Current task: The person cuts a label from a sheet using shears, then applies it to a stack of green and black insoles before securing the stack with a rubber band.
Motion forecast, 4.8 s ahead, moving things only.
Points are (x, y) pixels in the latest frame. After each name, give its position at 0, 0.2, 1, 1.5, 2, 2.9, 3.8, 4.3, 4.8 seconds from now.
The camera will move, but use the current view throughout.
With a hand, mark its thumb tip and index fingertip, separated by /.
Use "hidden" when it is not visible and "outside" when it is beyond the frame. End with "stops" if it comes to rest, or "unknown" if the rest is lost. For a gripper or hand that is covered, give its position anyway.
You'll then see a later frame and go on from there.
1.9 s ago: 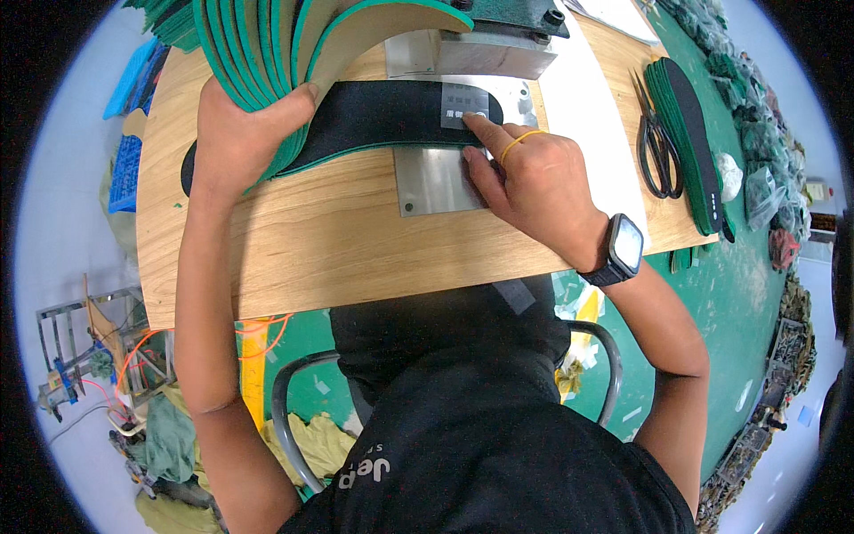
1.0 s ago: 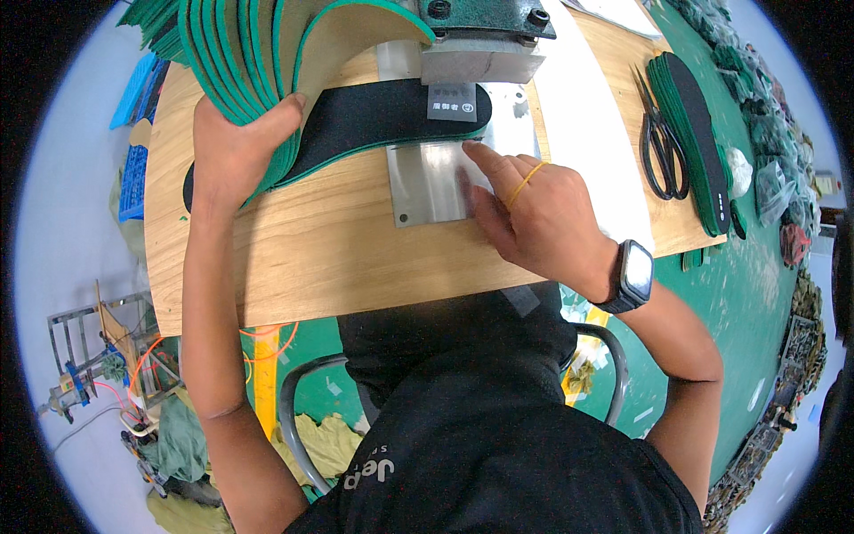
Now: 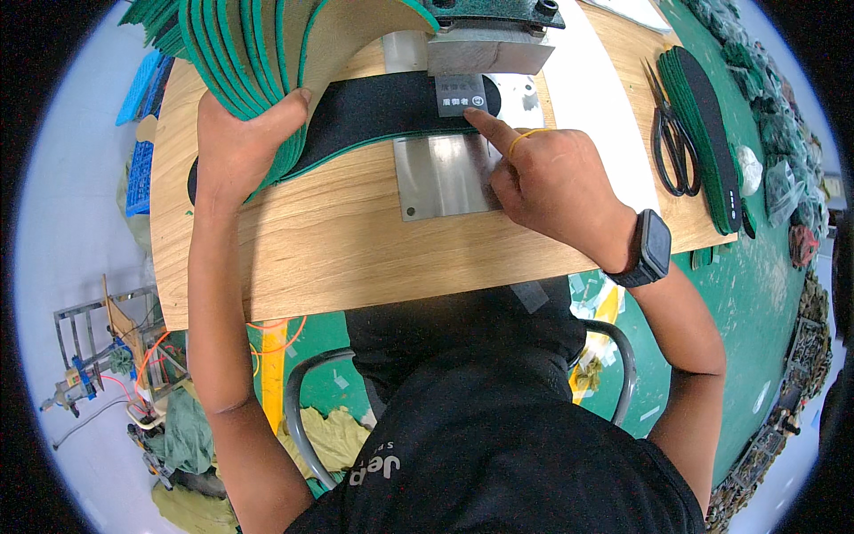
green and black insole stack: (271, 113) (271, 111) (284, 111) (295, 101) (325, 96) (296, 95) (318, 101) (318, 118) (318, 118)
long clear label strip: hidden hidden hidden hidden hidden hidden hidden (603, 105) (566, 278)
yellow rubber band: (524, 138) (527, 137) (571, 266) (552, 267) (542, 286) hidden hidden hidden hidden
left hand: (299, 92)/(283, 85) (299, 91)/(283, 90) (314, 86)/(296, 55) (316, 99)/(291, 60) (353, 113)/(320, 43) (313, 104)/(307, 62) (343, 93)/(270, 15) (444, 163)/(458, 143) (567, 314)/(570, 292)
right hand: (509, 162)/(478, 110) (513, 160)/(477, 101) (512, 290)/(497, 219) (496, 290)/(475, 228) (482, 312)/(464, 248) (438, 209)/(427, 142) (573, 98)/(603, 97) (618, 79)/(617, 95) (591, 289)/(577, 297)

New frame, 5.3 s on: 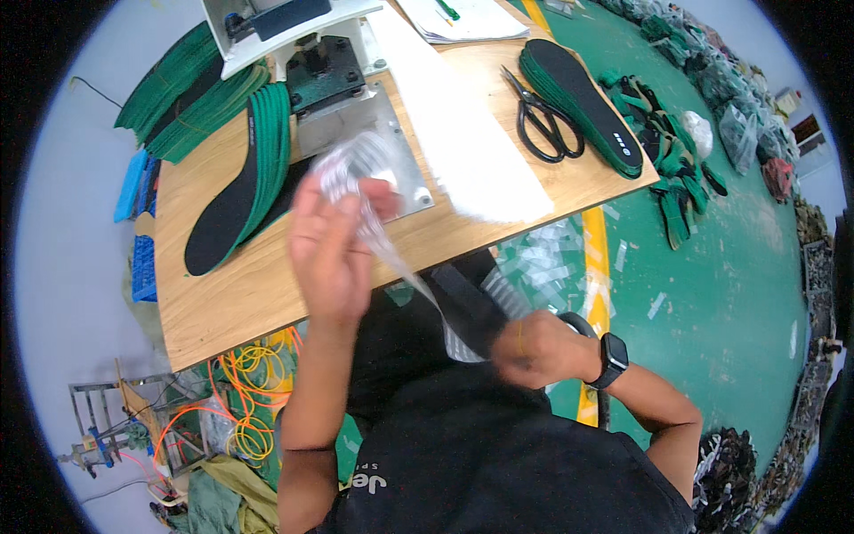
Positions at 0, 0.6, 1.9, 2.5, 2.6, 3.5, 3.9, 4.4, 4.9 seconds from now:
green and black insole stack: (251, 184) (251, 184) (251, 184) (251, 184) (251, 184) (251, 184) (251, 184) (251, 184) (275, 176)
black shears: (542, 117) (532, 113) (476, 267) (476, 269) (479, 270) (575, 167) (513, 99) stops
long clear label strip: (400, 264) (386, 260) (390, 261) (389, 269) (389, 269) (401, 276) (413, 285) (339, 246) (340, 230)
yellow rubber band: hidden hidden (501, 251) (502, 254) (504, 254) hidden hidden (407, 230) (375, 196)
left hand: (349, 199)/(343, 157) (368, 232)/(388, 235) (382, 237)/(388, 244) (385, 243)/(388, 255) (385, 243)/(388, 255) (399, 248)/(397, 245) (392, 279)/(394, 267) (277, 201)/(235, 127) (298, 179)/(270, 132)
right hand: (503, 370)/(502, 360) (544, 131)/(551, 97) (503, 341)/(457, 256) (503, 342)/(455, 260) (500, 343)/(458, 261) (532, 184)/(555, 138) (423, 333)/(418, 279) (369, 255)/(365, 242) (349, 217)/(352, 208)

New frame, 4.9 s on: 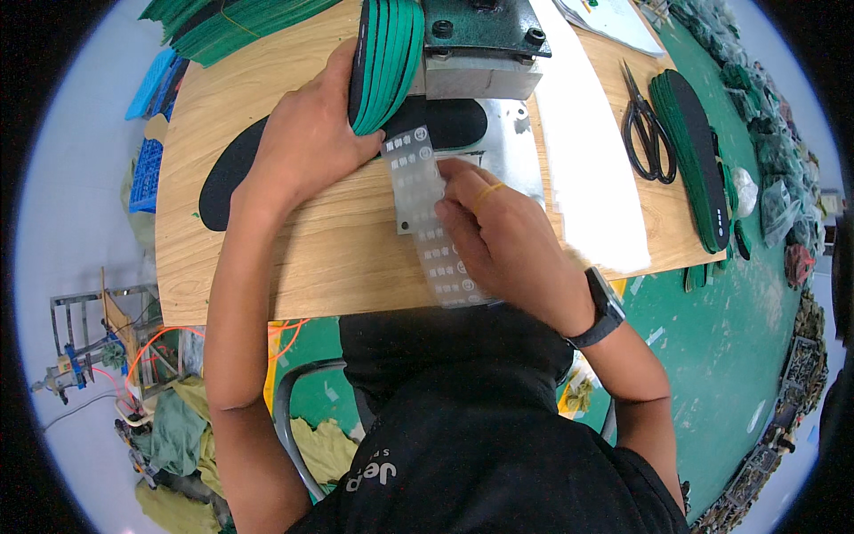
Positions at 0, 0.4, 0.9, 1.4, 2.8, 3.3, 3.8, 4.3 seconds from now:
green and black insole stack: (350, 117) (344, 105) (309, 117) (313, 120) (310, 125) (312, 127) (315, 123) (328, 133)
long clear label strip: (430, 220) (428, 210) (451, 212) (457, 208) (458, 214) (458, 215) (461, 215) (442, 244)
yellow rubber band: (488, 192) (492, 165) (504, 156) (515, 148) (512, 155) (513, 156) (513, 156) hidden
left hand: (377, 128)/(354, 55) (366, 112)/(344, 41) (330, 100)/(312, 51) (332, 101)/(312, 47) (328, 103)/(310, 51) (333, 101)/(316, 60) (334, 105)/(318, 49) (340, 112)/(323, 51)
right hand: (448, 209)/(452, 196) (441, 185)/(443, 205) (462, 162)/(470, 193) (465, 160)/(485, 195) (467, 167)/(488, 205) (468, 167)/(483, 204) (468, 167)/(483, 203) (445, 203)/(466, 211)

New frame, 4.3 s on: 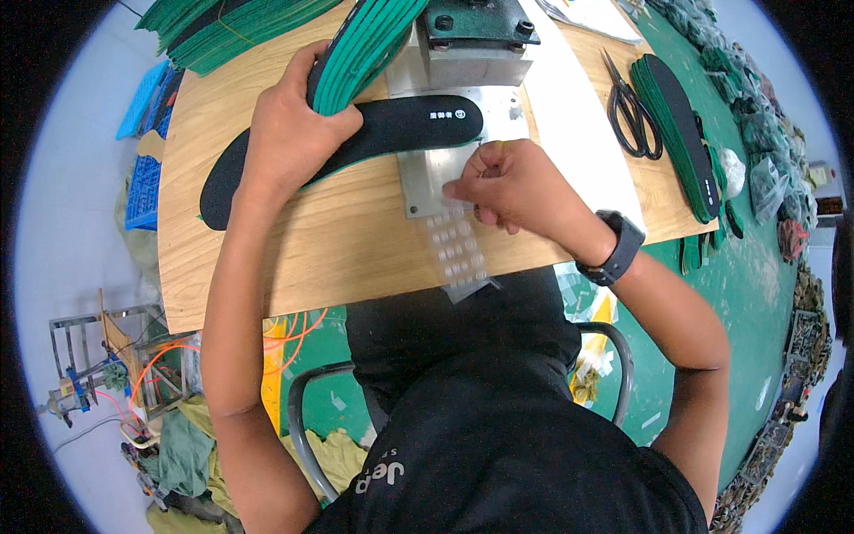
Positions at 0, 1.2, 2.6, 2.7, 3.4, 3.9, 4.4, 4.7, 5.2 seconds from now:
green and black insole stack: (334, 127) (304, 191) (101, 174) (96, 179) (316, 207) (315, 299) (247, 157) (231, 205) (231, 207)
green and black insole stack: (677, 133) (677, 133) (677, 133) (677, 133) (696, 148) (283, 202) (268, 205) (264, 246) (268, 245)
long clear label strip: (450, 227) (476, 277) hidden hidden hidden hidden hidden hidden hidden
yellow rubber band: hidden hidden hidden hidden hidden hidden hidden (275, 149) (244, 158)
left hand: (348, 104)/(328, 49) (288, 196)/(285, 160) (114, 163)/(93, 156) (110, 174)/(89, 165) (241, 258)/(228, 195) (247, 260)/(196, 236) (185, 343)/(112, 253) (235, 297)/(134, 214) (256, 309)/(155, 225)
right hand: (451, 187)/(471, 194) (492, 293)/(487, 280) (703, 126)/(699, 138) (700, 128)/(696, 141) (699, 168)/(707, 146) (335, 276)/(254, 168) (293, 226)/(236, 100) (301, 255)/(211, 152) (275, 267)/(188, 158)

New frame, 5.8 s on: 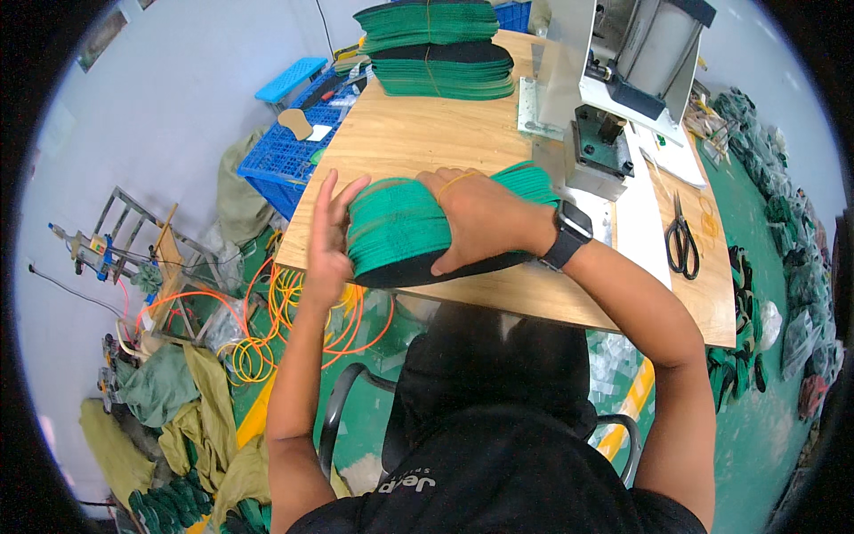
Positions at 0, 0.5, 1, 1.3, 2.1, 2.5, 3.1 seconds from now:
green and black insole stack: (434, 211) (410, 471) (548, 400) (618, 295) (701, 320) (664, 327) (669, 335)
green and black insole stack: (434, 250) (436, 501) (525, 457) (591, 339) (711, 336) (659, 325) (681, 364)
yellow rubber band: (456, 180) (486, 405) (550, 328) (614, 302) (687, 403) (648, 365) (645, 390)
left hand: (344, 234)/(329, 171) (458, 385)/(469, 379) (508, 296)/(499, 294) (574, 313)/(561, 318) (605, 441)/(634, 414) (644, 383)/(621, 278) (637, 391)/(649, 344)
right hand: (441, 266)/(420, 177) (520, 521)/(415, 426) (576, 454)/(592, 347) (599, 383)/(649, 299) (730, 348)/(723, 311) (707, 337)/(710, 304) (679, 386)/(664, 342)

